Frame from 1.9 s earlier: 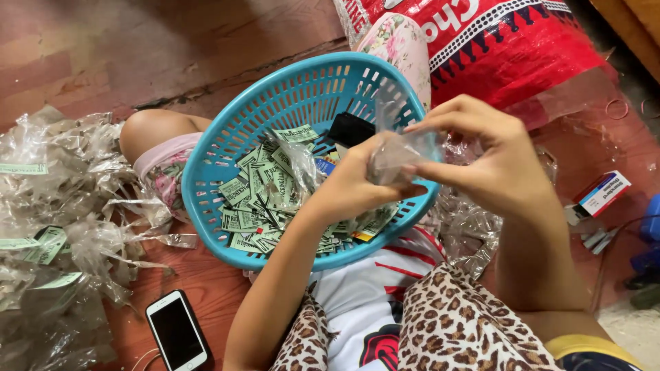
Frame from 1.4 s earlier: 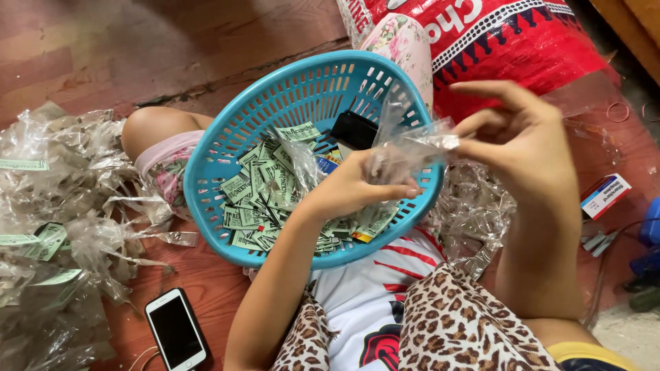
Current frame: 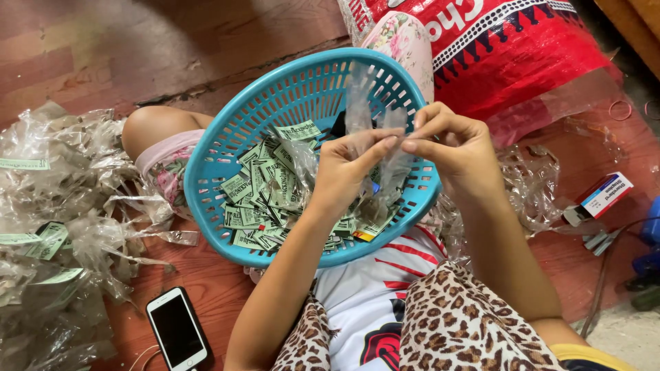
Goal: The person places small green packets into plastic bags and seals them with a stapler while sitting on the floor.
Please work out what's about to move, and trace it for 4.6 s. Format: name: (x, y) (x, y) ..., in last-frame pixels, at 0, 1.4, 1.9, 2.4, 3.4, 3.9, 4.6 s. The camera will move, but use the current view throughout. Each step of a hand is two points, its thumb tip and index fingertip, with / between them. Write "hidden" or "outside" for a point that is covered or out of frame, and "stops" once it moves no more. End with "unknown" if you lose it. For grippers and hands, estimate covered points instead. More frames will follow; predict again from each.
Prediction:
bunch of clear plastic sachets: (379, 160) (385, 166) (379, 167) (282, 169) (281, 177) (284, 198) (291, 182)
green paper label: hidden hidden hidden hidden (281, 194) (270, 147) (257, 144)
left hand: (397, 141)/(402, 133) (363, 137)/(408, 151) (365, 151)/(383, 125) (247, 130)/(264, 121) (255, 104)/(276, 109) (270, 146)/(291, 128) (282, 145)/(282, 136)
right hand: (401, 147)/(412, 135) (387, 143)/(404, 129) (377, 126)/(396, 112) (312, 124)/(303, 101) (296, 191)/(290, 177) (287, 141)/(322, 130) (289, 127)/(302, 94)

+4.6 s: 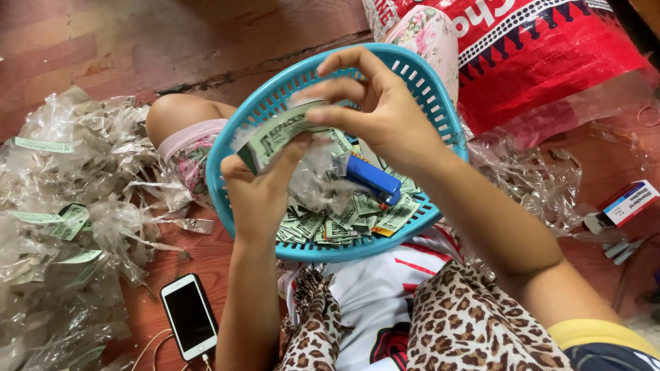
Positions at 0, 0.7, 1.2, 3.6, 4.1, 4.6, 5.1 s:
blue stapler: (370, 178) (435, 81) (409, 90) (384, 189) stops
bunch of clear plastic sachets: (312, 175) (317, 181) (352, 186) hidden hidden hidden hidden
green paper label: (280, 135) (298, 164) (339, 184) hidden hidden hidden hidden
bunch of clear plastic sachets: hidden hidden hidden hidden (537, 142) (350, 182) (365, 130)
left hand: (306, 137)/(306, 129) (312, 160)/(307, 165) (348, 175)/(349, 184) (46, 206)/outside (101, 150)/(102, 134) (417, 203)/(446, 144) (315, 120)/(353, 110)
right hand: (315, 119)/(328, 87) (402, 105)/(420, 63) (442, 36)/(391, 66) (460, 215)/(481, 210) (513, 174)/(529, 183) (401, 198)/(412, 206) (406, 120)/(383, 117)

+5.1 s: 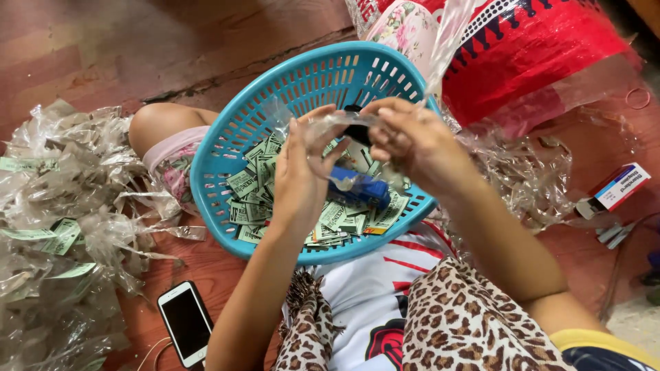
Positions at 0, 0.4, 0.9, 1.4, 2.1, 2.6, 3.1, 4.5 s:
bunch of clear plastic sachets: (345, 129) (348, 130) (277, 146) (329, 163) (349, 168) (350, 165) (171, 269) (340, 163)
left hand: (293, 121)/(332, 109) (356, 139)/(379, 164) (300, 136)/(303, 152) (345, 177)/(358, 183) (351, 135)/(379, 137) (338, 147)/(369, 137) (198, 267)/(200, 268) (343, 138)/(361, 137)
right hand: (385, 116)/(363, 114) (346, 177)/(332, 198) (495, 124)/(498, 133) (512, 152)/(515, 149) (362, 198)/(340, 191) (358, 158)/(363, 151) (459, 92)/(446, 109) (390, 109)/(373, 90)

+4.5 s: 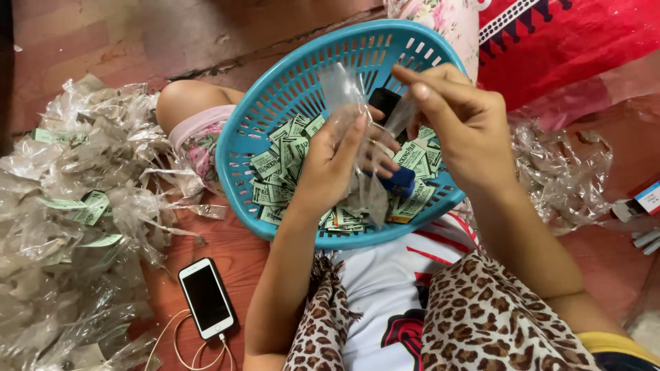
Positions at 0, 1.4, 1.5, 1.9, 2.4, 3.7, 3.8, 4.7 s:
blue stapler: (398, 179) (398, 179) (398, 179) (398, 179) (398, 179) (398, 179) (398, 179) (368, 141)
bunch of clear plastic sachets: (359, 144) (394, 145) (396, 140) (366, 165) (338, 151) (313, 166) (315, 175) (291, 166)
green paper label: hidden hidden hidden hidden hidden (343, 117) (343, 122) (288, 97)
left hand: (363, 118)/(382, 119) (386, 158)/(386, 131) (373, 162)/(385, 152) (335, 132)/(351, 120) (340, 139)/(327, 118) (308, 134)/(303, 123) (316, 141)/(312, 126) (275, 123)/(270, 112)
right hand: (415, 90)/(398, 69) (405, 97)/(423, 44) (414, 97)/(432, 77) (394, 169)/(401, 143) (325, 111)/(335, 96) (332, 138)/(354, 132) (329, 138)/(380, 113) (356, 156)/(370, 136)

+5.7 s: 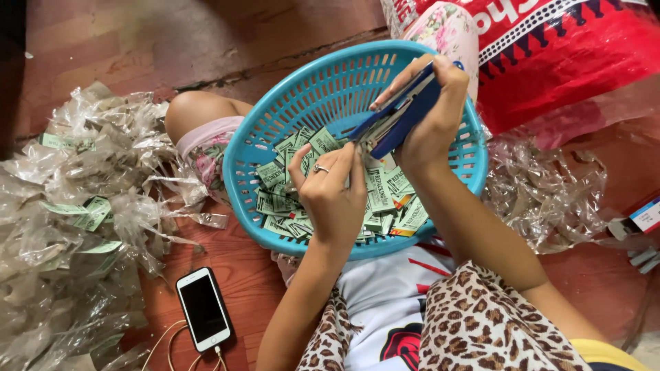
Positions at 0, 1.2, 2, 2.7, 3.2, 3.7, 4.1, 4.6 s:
blue stapler: (402, 111) (401, 180) stops
small black device: hidden (391, 128) (392, 149) (416, 132) (427, 129) stops
bunch of clear plastic sachets: (359, 165) (320, 196) (332, 209) (309, 182) (326, 167) stops
green paper label: (369, 138) (318, 134) (334, 157) (291, 109) (304, 117) stops
bunch of clear plastic sachets: hidden hidden hidden hidden hidden (574, 166) (571, 122) (460, 126)
left hand: (356, 150)/(357, 146) (308, 153)/(312, 144) (338, 165)/(339, 161) (285, 136)/(269, 115) (288, 141)/(287, 122) (317, 143)/(328, 135) (433, 187)/(409, 120) (445, 176)/(431, 213)
right hand: (443, 62)/(398, 88) (398, 136)/(403, 122) (403, 176)/(399, 128) (422, 130)/(422, 114) (519, 141)/(526, 137) (582, 145)/(566, 149) (556, 138)/(535, 140) (443, 93)/(432, 99)

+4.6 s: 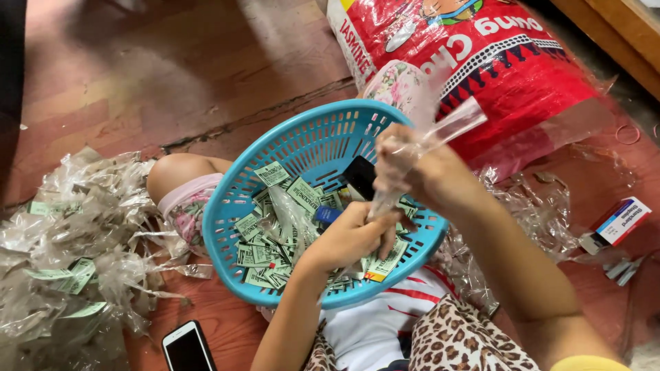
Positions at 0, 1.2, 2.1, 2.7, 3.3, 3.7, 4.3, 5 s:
bunch of clear plastic sachets: (402, 170) (355, 176) (358, 184) (342, 200) (364, 220) (369, 222) (401, 252) (324, 192)
left hand: (399, 214)/(390, 251) (365, 194)/(366, 172) (360, 192)/(377, 189) (338, 183)/(366, 178) (354, 195)/(383, 189) (352, 205)/(364, 217) (280, 166)/(363, 177) (325, 176)/(343, 186)
right hand: (382, 145)/(374, 150) (381, 166)/(374, 142) (368, 121)/(377, 109) (603, 288)/(591, 276) (358, 177)/(362, 176) (353, 188)/(358, 172) (487, 276)/(476, 265) (317, 154)/(323, 142)

